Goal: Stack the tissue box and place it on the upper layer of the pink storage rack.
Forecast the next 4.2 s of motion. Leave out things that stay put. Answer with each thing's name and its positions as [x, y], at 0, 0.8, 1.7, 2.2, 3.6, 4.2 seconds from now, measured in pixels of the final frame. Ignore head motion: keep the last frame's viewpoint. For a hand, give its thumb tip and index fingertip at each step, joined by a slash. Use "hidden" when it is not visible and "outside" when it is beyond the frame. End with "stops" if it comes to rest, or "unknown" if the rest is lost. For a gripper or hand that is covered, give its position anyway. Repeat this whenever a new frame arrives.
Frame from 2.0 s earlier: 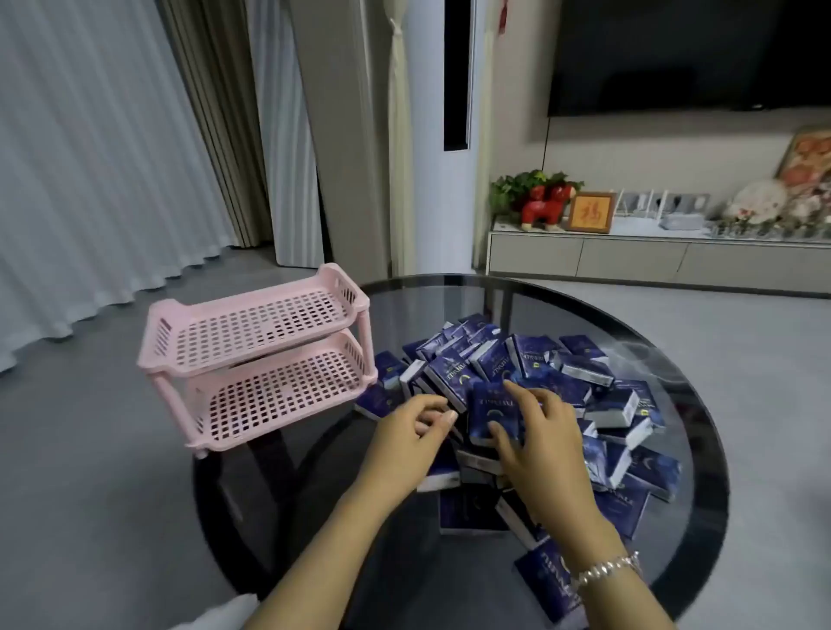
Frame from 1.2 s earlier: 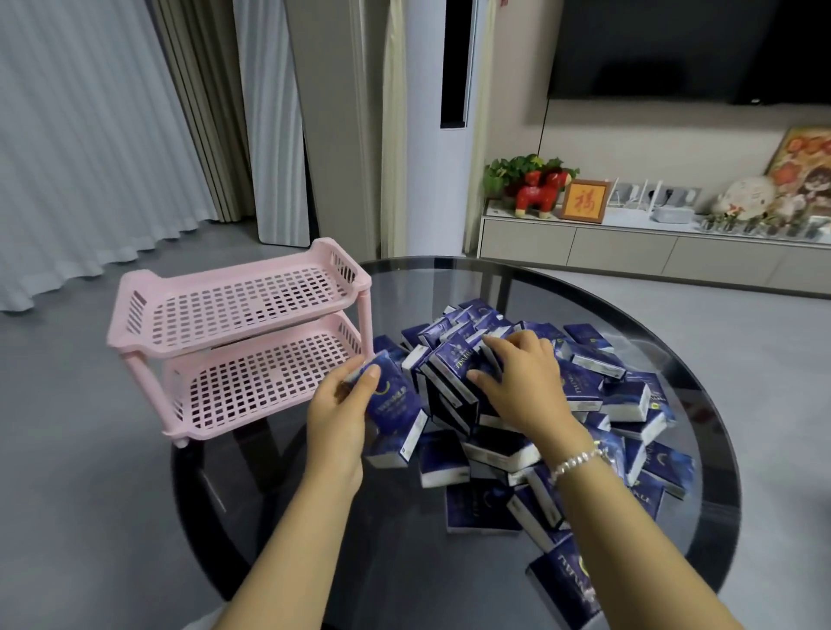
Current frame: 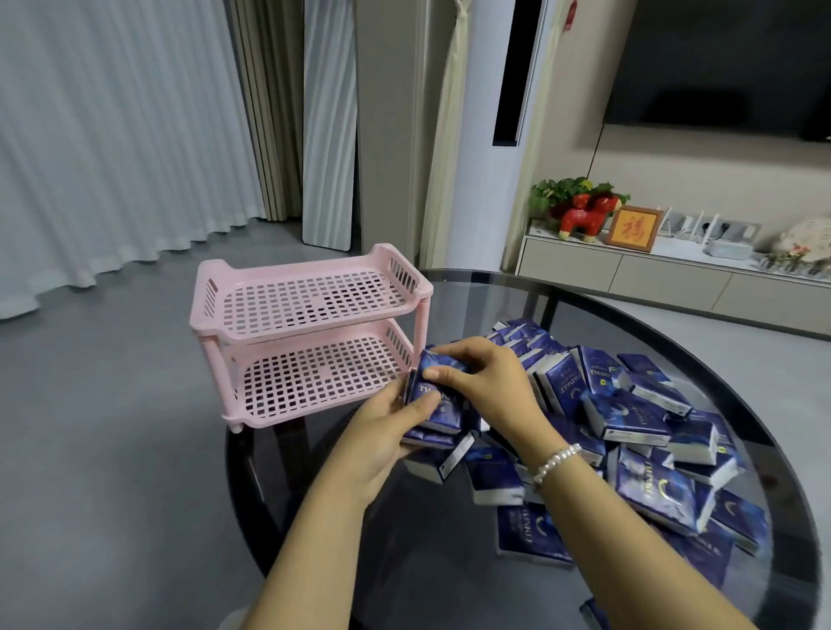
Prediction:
blue tissue pack: [427, 433] [399, 427] hidden hidden [386, 293] [356, 224]
blue tissue pack: [439, 394] [396, 390] [449, 431] [456, 425] [394, 292] [363, 228]
blue tissue pack: hidden [457, 388] [456, 393] [460, 386] [402, 293] [371, 235]
blue tissue pack: hidden hidden hidden [553, 379] [426, 293] [385, 246]
left hand: [436, 395]/[442, 368] [388, 389]/[387, 352] [458, 386]/[456, 362] [461, 382]/[452, 358] [421, 286]/[391, 256] [388, 268]/[361, 228]
right hand: [422, 369]/[426, 352] [462, 383]/[482, 360] [461, 354]/[451, 346] [532, 379]/[546, 348] [440, 296]/[414, 301] [388, 241]/[385, 203]

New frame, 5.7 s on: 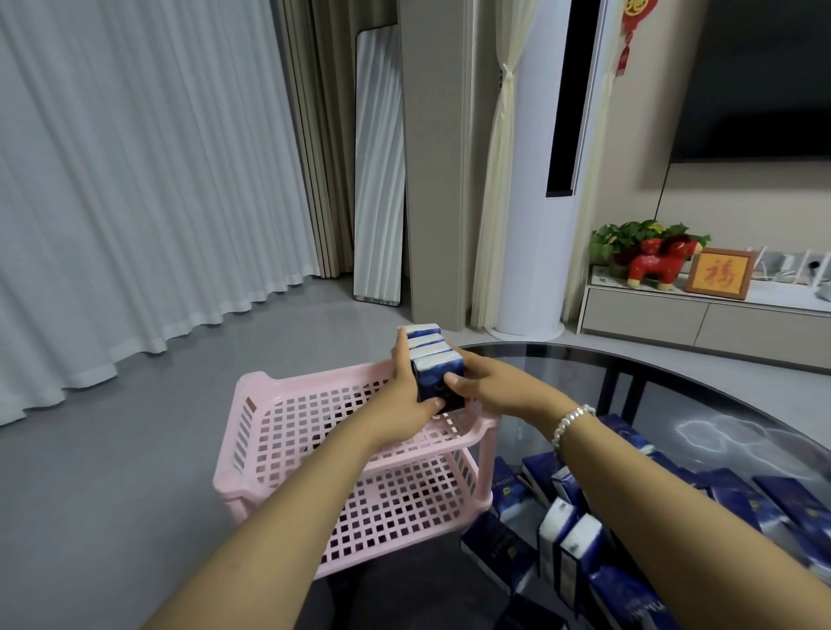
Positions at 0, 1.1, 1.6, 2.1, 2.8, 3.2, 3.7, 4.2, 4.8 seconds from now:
blue tissue pack: outside outside outside [485, 623] outside outside hidden hidden hidden
blue tissue pack: outside outside outside outside outside outside [493, 624] [494, 622] [464, 611]
blue tissue pack: [583, 556] [583, 556] [583, 556] [583, 556] [583, 556] [583, 556] [585, 582] [581, 571] [537, 568]
left hand: [440, 396]/[397, 321] [456, 426]/[464, 400] outside outside/[479, 628] [463, 601]/[458, 587] [465, 595]/[455, 565] [486, 606]/[491, 579] [488, 602]/[490, 572] [456, 594]/[453, 556]
right hand: [444, 381]/[434, 348] [506, 420]/[497, 382] outside/[574, 620] outside/[554, 599] outside/[524, 602] [511, 612]/[502, 591] [574, 542]/[558, 518] [554, 564]/[567, 520] [570, 538]/[567, 583]

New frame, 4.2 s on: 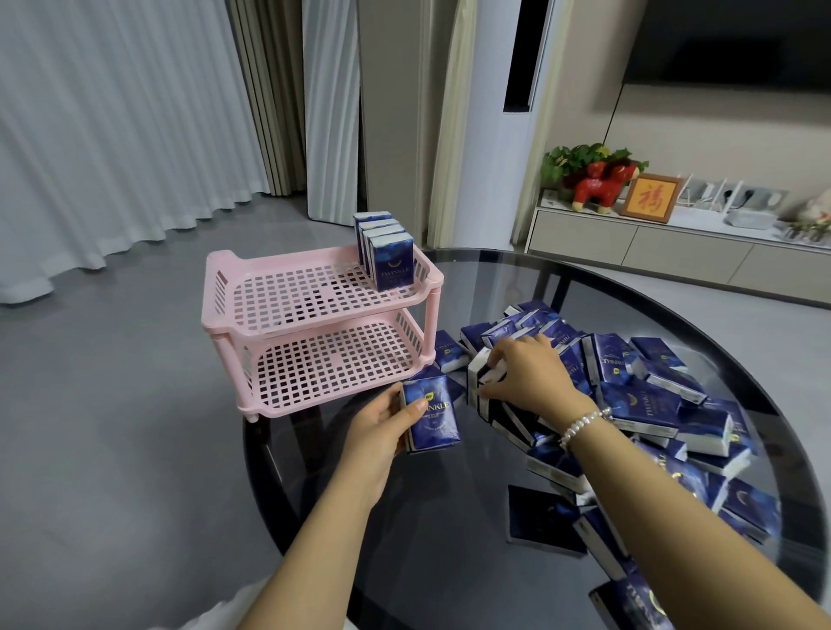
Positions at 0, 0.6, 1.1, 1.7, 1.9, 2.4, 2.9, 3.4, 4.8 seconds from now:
blue tissue pack: hidden hidden [381, 413] [414, 398] [409, 400] [408, 399] [415, 252] [394, 213] hidden
blue tissue pack: [430, 413] [409, 404] [399, 404] [419, 411] [413, 416] [413, 411] [418, 267] [396, 229] hidden
blue tissue pack: [495, 386] [460, 370] [425, 392] [427, 439] [420, 448] [420, 441] [426, 302] [402, 263] [402, 276]
left hand: [426, 403]/[428, 383] [403, 395]/[401, 373] [409, 394]/[398, 372] [419, 450]/[405, 377] [412, 459]/[386, 380] [418, 449]/[402, 391] [420, 304]/[399, 252] [398, 260]/[376, 220] [397, 260]/[392, 224]
right hand: [476, 384]/[489, 358] [485, 351]/[481, 381] [438, 397]/[424, 403] [442, 444]/[429, 383] [436, 448]/[422, 386] [433, 437]/[420, 388] [438, 291]/[422, 243] [410, 249]/[405, 208] [406, 248]/[395, 224]

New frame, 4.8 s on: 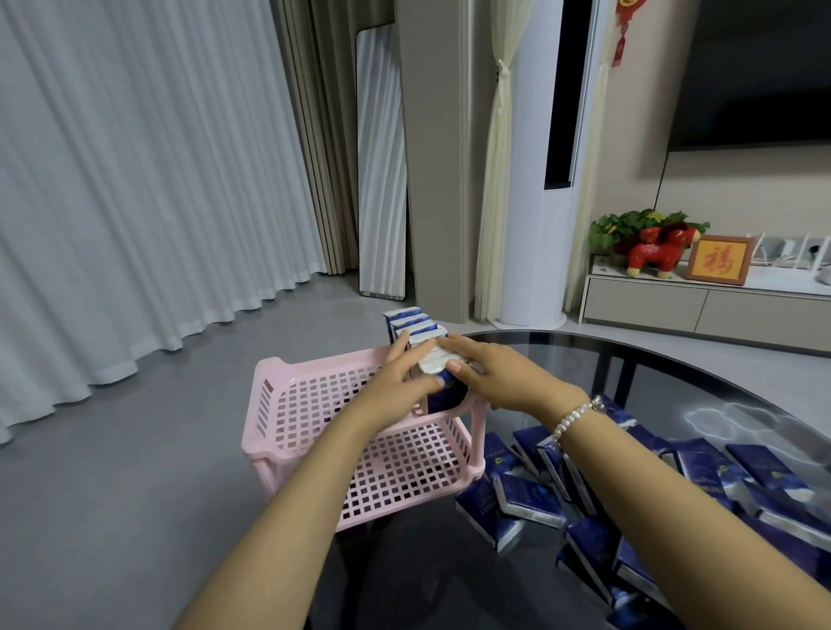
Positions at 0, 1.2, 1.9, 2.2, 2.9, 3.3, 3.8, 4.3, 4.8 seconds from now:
blue tissue pack: [487, 514] [487, 514] [487, 514] [481, 507] [485, 575] hidden hidden hidden hidden
blue tissue pack: [528, 499] [528, 499] [524, 499] [525, 502] [482, 543] [476, 557] [529, 592] [533, 583] [493, 559]
blue tissue pack: hidden hidden hidden hidden hidden hidden hidden [644, 574] [590, 546]
left hand: [438, 370]/[433, 330] [420, 318]/[404, 301] [476, 469]/[473, 474] [490, 513]/[459, 495] [466, 538]/[449, 532] [476, 567]/[460, 550] [525, 582]/[534, 566] [533, 580]/[539, 565] [490, 545]/[488, 511]
right hand: [447, 358]/[436, 331] [446, 363]/[442, 331] [526, 488]/[520, 477] [525, 503]/[515, 476] [496, 527]/[477, 490] [487, 535]/[484, 504] [547, 555]/[522, 523] [637, 563]/[644, 531] [591, 520]/[592, 511]

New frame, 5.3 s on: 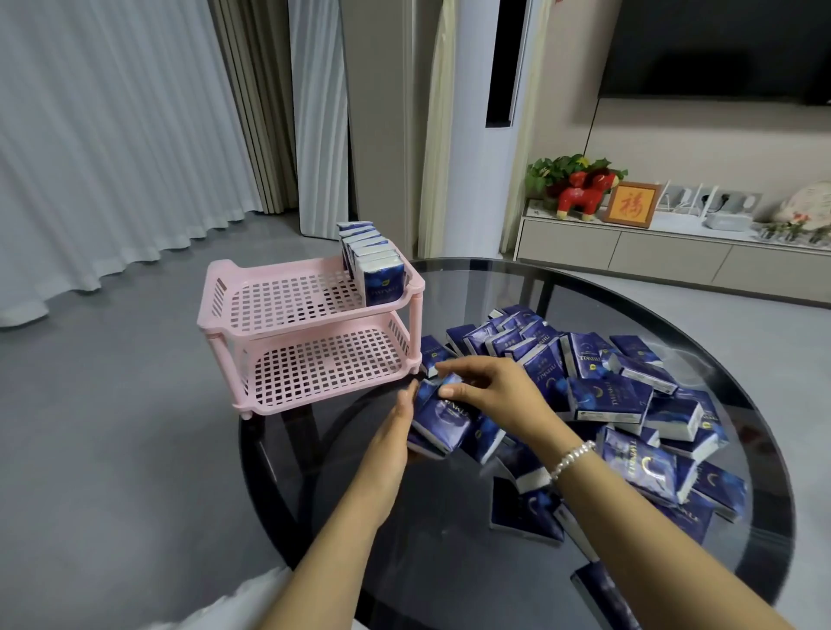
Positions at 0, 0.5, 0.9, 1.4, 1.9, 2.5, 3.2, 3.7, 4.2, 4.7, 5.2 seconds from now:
blue tissue pack: hidden hidden hidden hidden hidden hidden [382, 403] [384, 403] [346, 274] [309, 218] [323, 233]
blue tissue pack: [423, 442] hidden hidden hidden hidden hidden [388, 417] [389, 413] [353, 284] [313, 226] [326, 240]
blue tissue pack: [440, 414] [409, 399] [404, 400] [394, 401] [391, 400] [385, 400] [394, 433] [393, 426] [358, 297] [316, 235] [328, 248]
blue tissue pack: [483, 438] [483, 438] [461, 435] [451, 411] [446, 374] [411, 394] [404, 469] [397, 464] [365, 340] [326, 269] [336, 278]
left hand: [419, 383]/[430, 375] [399, 389]/[392, 372] [392, 392]/[389, 377] [385, 393]/[377, 378] [386, 388]/[371, 374] [410, 396]/[396, 366] [395, 481]/[356, 396] [404, 470]/[380, 390] [365, 349]/[335, 271] [324, 274]/[295, 219] [330, 275]/[304, 222]
right hand: [435, 391]/[431, 366] [467, 392]/[470, 384] [458, 438]/[467, 429] [445, 410]/[443, 363] [448, 368]/[454, 358] [405, 399]/[410, 374] [418, 470]/[400, 386] [409, 459]/[392, 395] [377, 334]/[357, 275] [329, 259]/[318, 212] [332, 264]/[322, 222]

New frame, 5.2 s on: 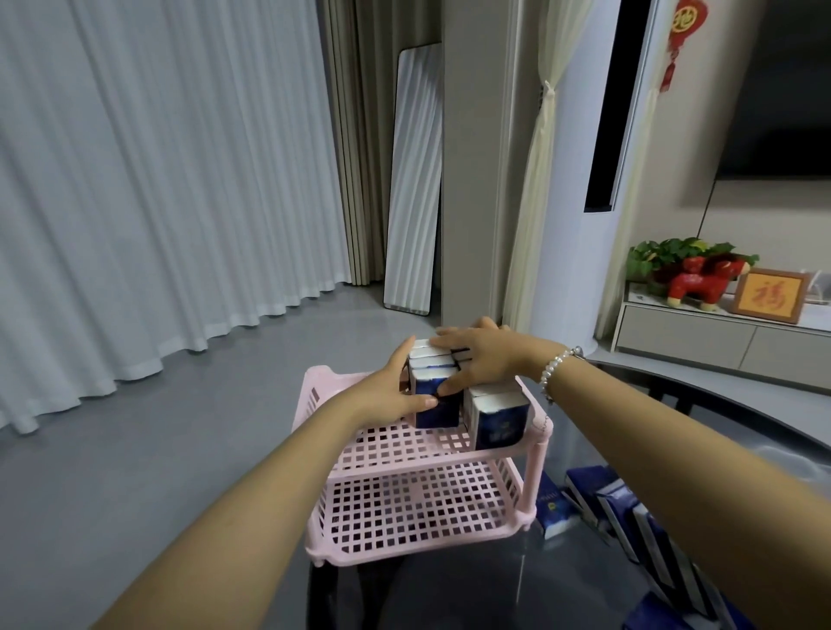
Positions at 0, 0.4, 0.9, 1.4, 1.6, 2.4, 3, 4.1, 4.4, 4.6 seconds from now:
blue tissue pack: [554, 507] [554, 507] [554, 507] [554, 507] [551, 504] [546, 591] outside outside outside outside
left hand: [433, 398]/[407, 332] [434, 401]/[404, 330] [437, 391]/[439, 361] [546, 538]/[551, 519] [540, 537]/[541, 519] [556, 602]/[544, 564] [568, 625]/[557, 589] outside/[576, 613] outside/[556, 596] outside/[549, 590]
right hand: [437, 387]/[426, 333] [438, 391]/[429, 335] [478, 381]/[468, 349] [593, 526]/[573, 500] [582, 545]/[573, 495] [577, 617]/[575, 608] outside outside/[622, 592] outside outside

